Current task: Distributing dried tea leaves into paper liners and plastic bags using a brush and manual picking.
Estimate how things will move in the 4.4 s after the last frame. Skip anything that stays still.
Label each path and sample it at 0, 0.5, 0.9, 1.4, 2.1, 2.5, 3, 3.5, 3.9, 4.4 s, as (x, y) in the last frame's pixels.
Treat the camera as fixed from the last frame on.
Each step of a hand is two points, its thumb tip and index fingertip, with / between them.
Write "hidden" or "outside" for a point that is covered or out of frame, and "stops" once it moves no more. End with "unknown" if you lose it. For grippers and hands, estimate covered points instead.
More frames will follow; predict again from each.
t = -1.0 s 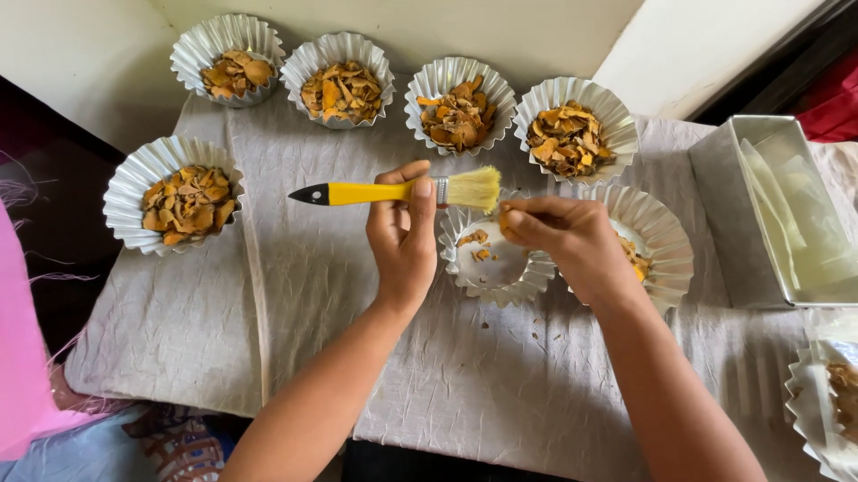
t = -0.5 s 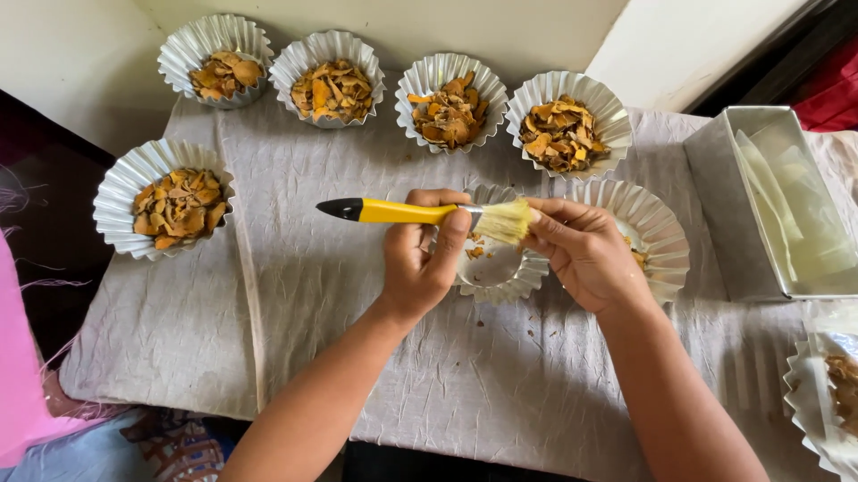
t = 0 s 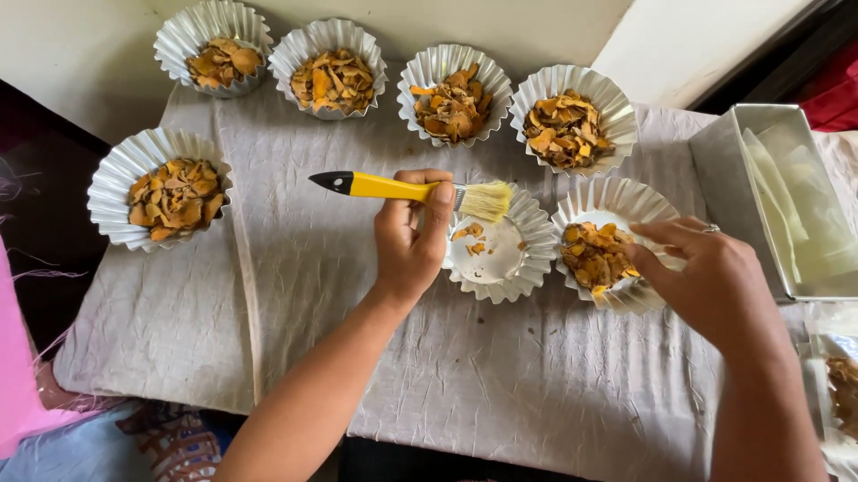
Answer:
yellow-handled paintbrush: (412, 191) (408, 184) (405, 183) (400, 181) (399, 182) (401, 181) (400, 180) (391, 178) (409, 191) (408, 189)
pinch of dried orange leaf pieces: (469, 234) (469, 234) (469, 234) (477, 248) hidden hidden hidden hidden (532, 223) hidden
left hand: (447, 192)/(451, 182) (437, 185)/(439, 173) (432, 181)/(433, 169) (427, 178)/(428, 164) (427, 176)/(428, 165) (431, 177)/(430, 164) (428, 177)/(427, 164) (420, 174)/(423, 163) (443, 191)/(448, 186) (439, 189)/(446, 182)
right hand: (630, 254)/(631, 228) (509, 254)/(505, 240) (498, 249)/(488, 241) (475, 261)/(473, 239) (478, 259)/(474, 250) (477, 249)/(479, 254) (477, 263)/(478, 260) (487, 241)/(488, 231) (541, 223)/(536, 214) (621, 253)/(630, 257)

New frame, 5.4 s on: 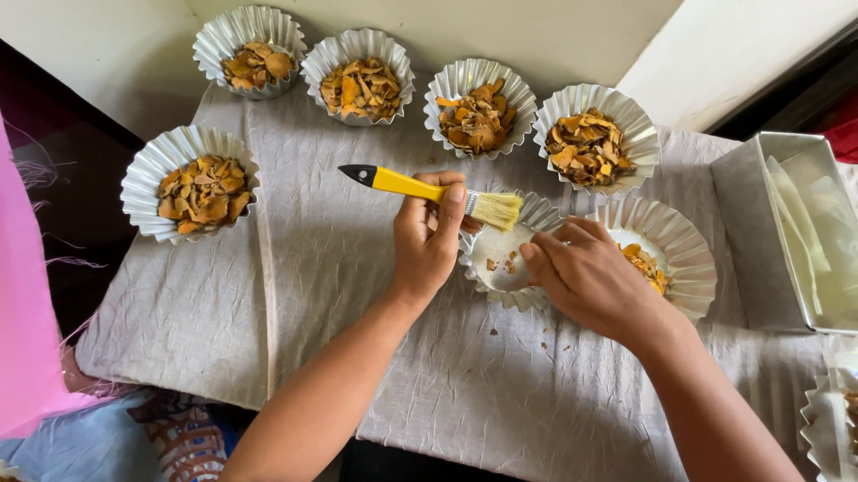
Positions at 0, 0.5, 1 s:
yellow-handled paintbrush: (430, 191) (407, 184) (508, 217)
left hand: (457, 190)/(463, 181) (432, 181)/(439, 172) (529, 232)/(518, 190)
right hand: (522, 250)/(532, 278) (515, 248)/(520, 245) (644, 288)/(647, 298)

